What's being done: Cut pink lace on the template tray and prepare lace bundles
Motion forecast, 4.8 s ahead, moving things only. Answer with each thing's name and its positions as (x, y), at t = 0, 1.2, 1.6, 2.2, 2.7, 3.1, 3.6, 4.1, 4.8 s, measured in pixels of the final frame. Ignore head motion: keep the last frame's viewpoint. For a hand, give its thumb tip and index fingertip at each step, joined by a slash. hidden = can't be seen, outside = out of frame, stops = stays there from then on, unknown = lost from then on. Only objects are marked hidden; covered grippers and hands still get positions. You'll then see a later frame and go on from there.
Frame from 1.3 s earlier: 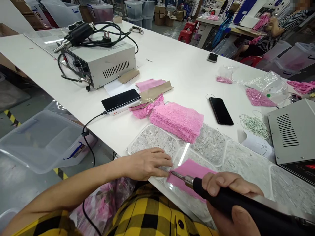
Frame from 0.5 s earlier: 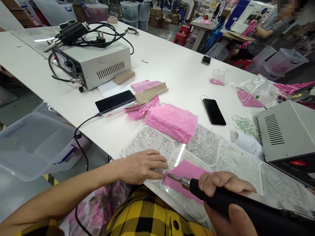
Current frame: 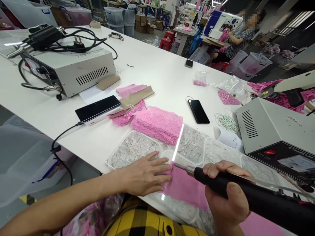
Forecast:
black handheld ultrasonic tool: (251, 194) (240, 190) (235, 189) (230, 193) (261, 193) (283, 199) (271, 191) (290, 199) outside
left hand: (164, 191)/(171, 179) (151, 200)/(161, 187) (150, 199)/(159, 189) (142, 196)/(155, 193) (140, 186)/(153, 183) (165, 182)/(177, 171) (165, 179)/(175, 170) (164, 177)/(175, 170) (162, 174)/(176, 169)
right hand: (230, 181)/(230, 174) (225, 181)/(221, 175) (222, 182)/(221, 176) (216, 184)/(216, 179) (257, 189)/(257, 182) (247, 179)/(249, 173) (239, 175)/(241, 170) (258, 183)/(258, 176) (298, 198)/(298, 192)

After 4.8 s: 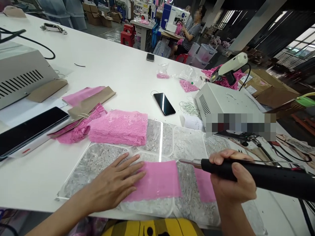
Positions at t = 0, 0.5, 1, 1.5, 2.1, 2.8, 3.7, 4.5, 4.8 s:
black handheld ultrasonic tool: (258, 176) (261, 181) (264, 180) (256, 177) (266, 182) (264, 183) (271, 186) (295, 187) (288, 184)
left hand: (133, 184)/(146, 173) (174, 184)/(177, 177) (175, 186)/(180, 177) (175, 186)/(180, 177) (175, 186)/(182, 177) (176, 186)/(182, 177) (172, 188)/(184, 180) (204, 199)/(206, 187) (203, 202)/(206, 188)
right hand: (232, 165)/(232, 159) (237, 171)/(235, 164) (238, 170)/(239, 162) (229, 167)/(231, 161) (242, 174)/(242, 168) (236, 174)/(235, 169) (240, 178)/(238, 173) (266, 174)/(265, 169) (263, 173)/(263, 167)

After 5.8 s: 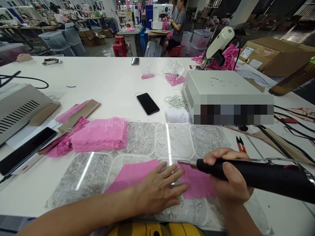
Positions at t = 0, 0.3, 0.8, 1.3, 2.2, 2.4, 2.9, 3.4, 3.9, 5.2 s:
black handheld ultrasonic tool: (251, 173) (262, 179) (262, 182) (265, 183) (274, 187) (311, 187) outside outside outside outside
left hand: (181, 203)/(188, 186) (179, 209)/(188, 191) (179, 215)/(190, 198) (179, 224)/(191, 207) (181, 224)/(191, 207) (184, 199)/(191, 185) (195, 182)/(198, 172) (202, 183)/(207, 171) (208, 172)/(213, 168) (196, 174)/(203, 168)
right hand: (224, 163)/(225, 159) (239, 172)/(237, 166) (237, 176)/(235, 169) (242, 178)/(239, 171) (250, 181)/(244, 173) (284, 178)/(279, 169) (296, 178)/(298, 170) (298, 176)/(301, 170) (303, 181)/(307, 174) (290, 175)/(293, 170)

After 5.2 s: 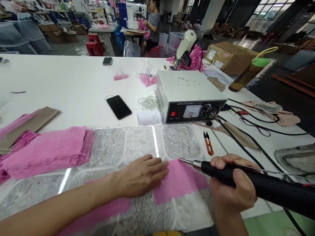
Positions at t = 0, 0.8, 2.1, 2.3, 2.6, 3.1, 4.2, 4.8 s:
black handheld ultrasonic tool: (257, 182) (240, 179) (302, 213) (308, 214) (304, 212) (274, 194) (294, 207) (294, 205)
left hand: (162, 181)/(170, 172) (148, 190)/(156, 179) (163, 188)/(175, 178) (164, 187)/(176, 176) (175, 186)/(186, 174) (176, 183)/(185, 169) unknown
right hand: (233, 170)/(235, 165) (219, 171)/(220, 166) (287, 206)/(283, 196) (289, 205)/(285, 194) (283, 201)/(280, 190) (249, 179)/(251, 173) (275, 195)/(273, 186) (265, 187)/(266, 183)

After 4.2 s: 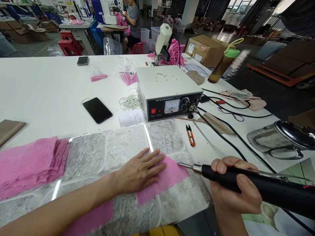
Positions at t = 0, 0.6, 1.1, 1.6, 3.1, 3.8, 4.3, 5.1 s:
black handheld ultrasonic tool: (257, 186) (256, 184) (275, 197) (274, 194) outside hidden hidden hidden
pink lace piece: (89, 215) (89, 215) (89, 215) (89, 215) (89, 215) (106, 207) (105, 183) hidden
pink lace piece: (163, 178) (163, 178) (163, 178) (163, 178) (86, 213) (81, 223) (70, 209) hidden
right hand: (240, 179)/(238, 171) (231, 173)/(232, 168) (257, 187)/(256, 181) (250, 181)/(249, 176) (117, 233)/(114, 226) (106, 233)/(96, 231) unknown

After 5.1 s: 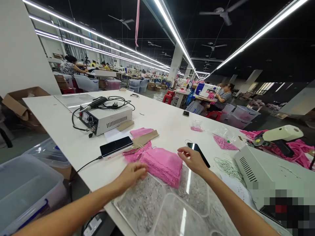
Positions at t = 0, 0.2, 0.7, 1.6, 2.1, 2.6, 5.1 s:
stack of pink lace: (162, 165) (162, 165) (153, 169) (160, 176) (163, 177) (158, 179) (161, 178)
white paper slip: (236, 189) (236, 189) (236, 189) (231, 182) (191, 147) (163, 167) (169, 168)
left hand: (148, 167)/(149, 167) (153, 176)/(153, 177) (155, 170)/(155, 168) (156, 167)/(155, 169) (156, 170)/(155, 168) (157, 169)/(156, 170) (150, 172)/(149, 169)
right hand: (178, 153)/(177, 154) (167, 151)/(170, 156) (161, 161)/(169, 162) (226, 180)/(224, 179) (200, 153)/(199, 160) (168, 194)/(171, 197) (164, 166)/(160, 161)

